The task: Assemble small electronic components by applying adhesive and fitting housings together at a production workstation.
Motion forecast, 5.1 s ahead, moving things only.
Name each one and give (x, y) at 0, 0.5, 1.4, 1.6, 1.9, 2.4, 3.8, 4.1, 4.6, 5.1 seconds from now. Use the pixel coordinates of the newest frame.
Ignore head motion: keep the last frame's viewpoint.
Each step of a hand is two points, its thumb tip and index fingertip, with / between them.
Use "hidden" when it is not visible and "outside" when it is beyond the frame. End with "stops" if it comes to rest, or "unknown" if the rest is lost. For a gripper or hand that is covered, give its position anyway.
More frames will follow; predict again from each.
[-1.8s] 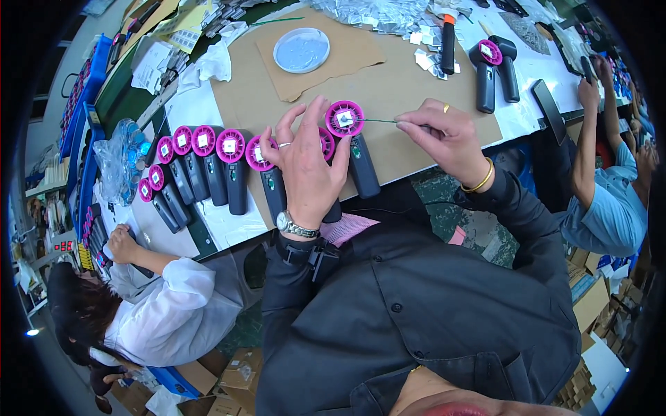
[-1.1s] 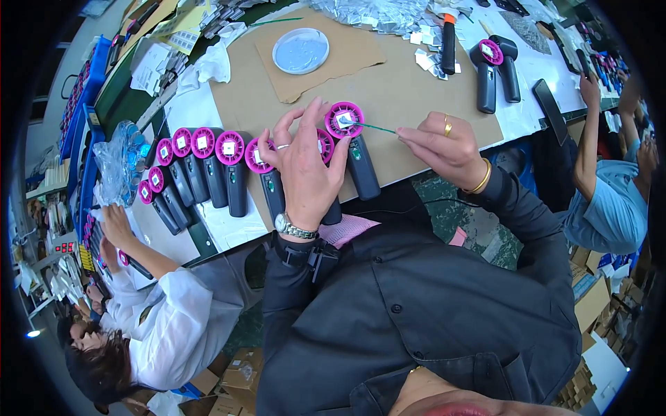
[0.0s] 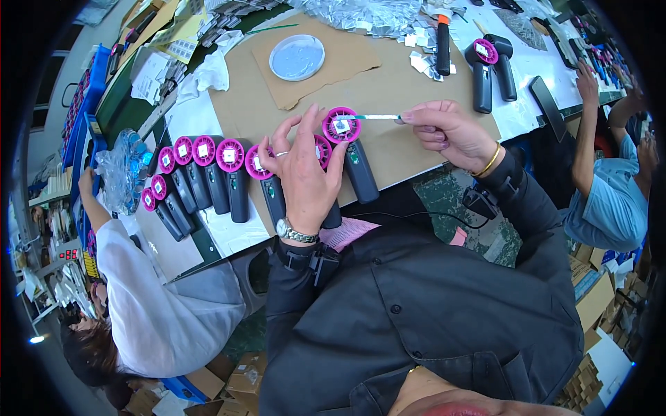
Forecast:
green applicator stick: (379, 116) (376, 113) (328, 59) (324, 60) (317, 48) (329, 57) (348, 137) (346, 139) (339, 146) (340, 153)
right hand: (407, 116)/(399, 120) (409, 111)/(400, 120) (338, 54)/(343, 58) (335, 55)/(340, 59) (335, 46)/(337, 50) (349, 48)/(359, 52) (376, 131)/(370, 135) (369, 135)/(364, 137) (375, 160)/(361, 144) (390, 166)/(362, 159)

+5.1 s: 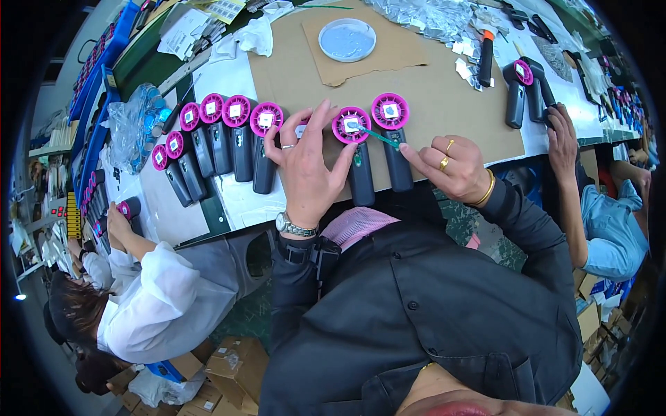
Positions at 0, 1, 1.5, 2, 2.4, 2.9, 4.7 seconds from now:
green applicator stick: (382, 138) (391, 126) (395, 80) (378, 42) (366, 44) (380, 36) (335, 140)
black handheld fan with pink grille: (301, 142) (301, 142) (301, 142) (307, 160) (307, 160) (312, 157) (313, 156)
right hand: (427, 160)/(405, 147) (413, 132)/(408, 127) (428, 90)/(416, 92) (390, 40)/(396, 46) (378, 39)/(388, 47) (394, 38)/(399, 44) (377, 163)/(350, 150)

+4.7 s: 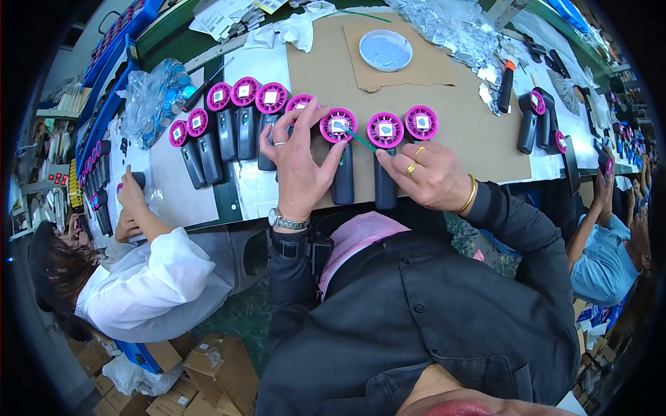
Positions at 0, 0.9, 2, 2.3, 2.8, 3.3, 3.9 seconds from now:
green applicator stick: (365, 142) (377, 121) (412, 62) stops
black handheld fan with pink grille: (420, 139) (420, 139) (420, 139) (420, 152) (391, 144) stops
black handheld fan with pink grille: (385, 157) (385, 157) (385, 157) (385, 157) (364, 171) (364, 169) (361, 136)
black handheld fan with pink grille: (341, 155) (341, 154) (337, 155) (340, 156) (330, 150) stops
left hand: (343, 144)/(317, 99) (341, 144)/(317, 100) (309, 176)/(301, 162) (361, 187)/(338, 149) (351, 180)/(332, 150) (373, 211)/(361, 178) (370, 192)/(355, 155)
right hand: (402, 169)/(381, 153) (403, 127)/(397, 120) (440, 161)/(446, 144) (415, 189)/(419, 162) (382, 190)/(379, 153) (378, 185)/(382, 149) (378, 182)/(366, 147)

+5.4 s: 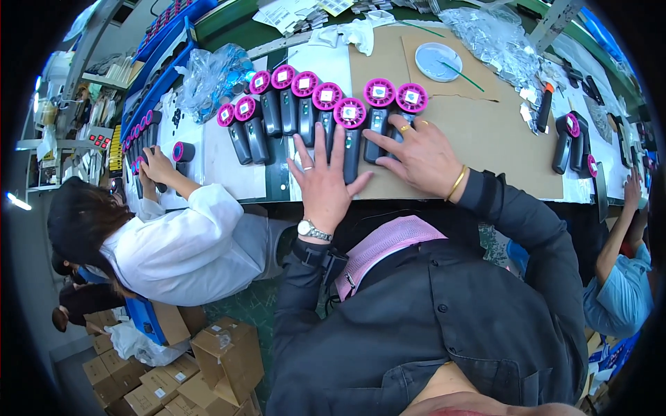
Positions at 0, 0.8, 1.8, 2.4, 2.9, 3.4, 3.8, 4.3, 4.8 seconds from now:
black handheld fan with pink grille: (401, 121) (366, 64) (357, 45) stops
black handheld fan with pink grille: (376, 119) (342, 70) (335, 47) stops
black handheld fan with pink grille: (351, 139) (321, 84) (313, 60) stops
black handheld fan with pink grille: (327, 120) (300, 77) (294, 56) stops
black handheld fan with pink grille: (306, 108) (282, 75) (279, 54) stops
black handheld fan with pink grille: (287, 100) (264, 81) stops
black handheld fan with pink grille: (268, 104) (255, 110) stops
black handheld fan with pink grille: (565, 141) (565, 141) (565, 141) (565, 141) (565, 139) (545, 137) (413, 128) (393, 133) (393, 133)
black handheld fan with pink grille: (590, 162) (590, 162) (590, 162) (590, 160) (579, 142) (594, 144) (497, 155) (487, 151) (457, 140)
left hand: (368, 174)/(339, 127) (341, 108)/(306, 78) (309, 93)/(306, 97) (497, 149)/(489, 146) (560, 165)/(558, 121) (533, 166)/(530, 113) (421, 157)/(388, 108) (427, 147)/(406, 119) (428, 147)/(422, 129)
right hand: (384, 159)/(368, 133) (348, 96)/(334, 77) (398, 139)/(415, 135) (587, 156)/(592, 157) (572, 143)/(580, 143) (585, 154)/(596, 137) (494, 169)/(486, 144) (474, 171)/(470, 163) (449, 167)/(443, 159)

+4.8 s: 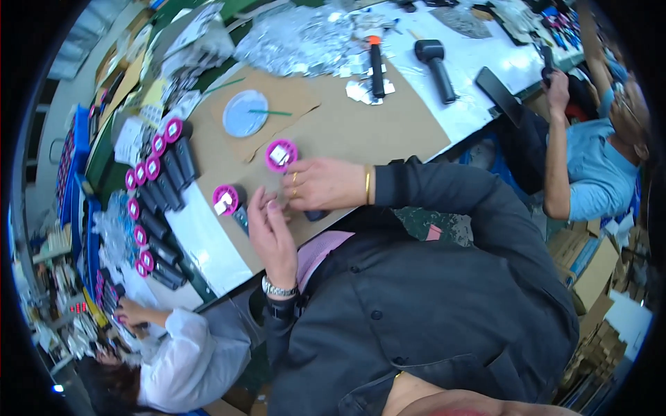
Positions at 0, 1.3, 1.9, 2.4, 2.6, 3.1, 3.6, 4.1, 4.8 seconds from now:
black handheld fan with pink grille: (296, 177) (289, 179) (271, 197) stops
black and pink fan with blue center: (436, 68) (354, 121) (294, 179) (298, 175) (298, 172) (275, 171) (157, 299) (158, 289) (149, 288)
black handheld fan with pink grille: hidden (451, 71) (451, 71) (448, 63) (443, 63) (348, 169) (325, 171) (300, 172) (282, 188)
left hand: (274, 203)/(265, 187) (325, 215)/(310, 172) (319, 224)/(292, 182) (337, 205)/(303, 167) (334, 188)/(298, 154) (297, 193)/(247, 175) (160, 287)/(151, 299) (159, 285)/(149, 297) (302, 234)/(288, 208)
right hand: (308, 200)/(299, 197) (372, 143)/(358, 112) (373, 97)/(375, 76) (443, 64)/(449, 53) (441, 67)/(437, 42) (373, 176)/(342, 173) (351, 183)/(332, 184) (330, 198)/(313, 197) (307, 206)/(294, 185)

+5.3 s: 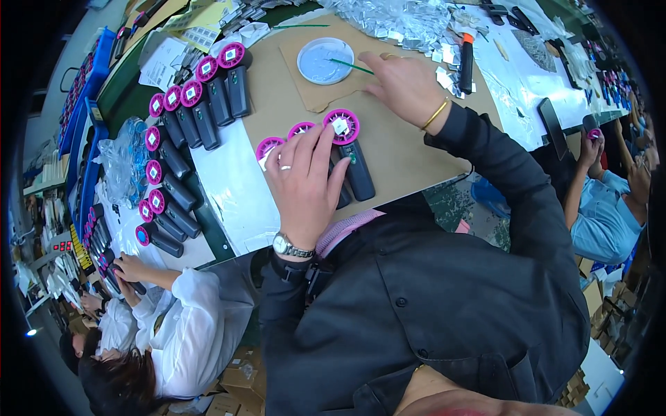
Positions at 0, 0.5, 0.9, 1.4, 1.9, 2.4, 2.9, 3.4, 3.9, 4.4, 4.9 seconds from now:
green applicator stick: (354, 67) (360, 48) (360, 58) (349, 54) (358, 41) (381, 81) (366, 134) (364, 139) (372, 142) (383, 138) (362, 62)
left hand: (346, 166)/(332, 133) (350, 144)/(338, 118) (350, 146)/(345, 135) (347, 149)/(348, 135) (339, 162)/(348, 140) (340, 162)/(346, 144) (340, 159)/(343, 146) (342, 157)/(341, 146) (339, 153)/(338, 144) (335, 152)/(329, 144) (305, 151)/(298, 136)
right hand: (368, 80)/(370, 67) (374, 46)/(379, 42) (370, 56)/(376, 54) (364, 51)/(364, 56) (384, 43)/(377, 48) (414, 84)/(407, 85) (405, 146)/(391, 137) (407, 156)/(386, 145) (414, 153)/(399, 144) (408, 147)/(403, 137) (382, 64)/(385, 60)

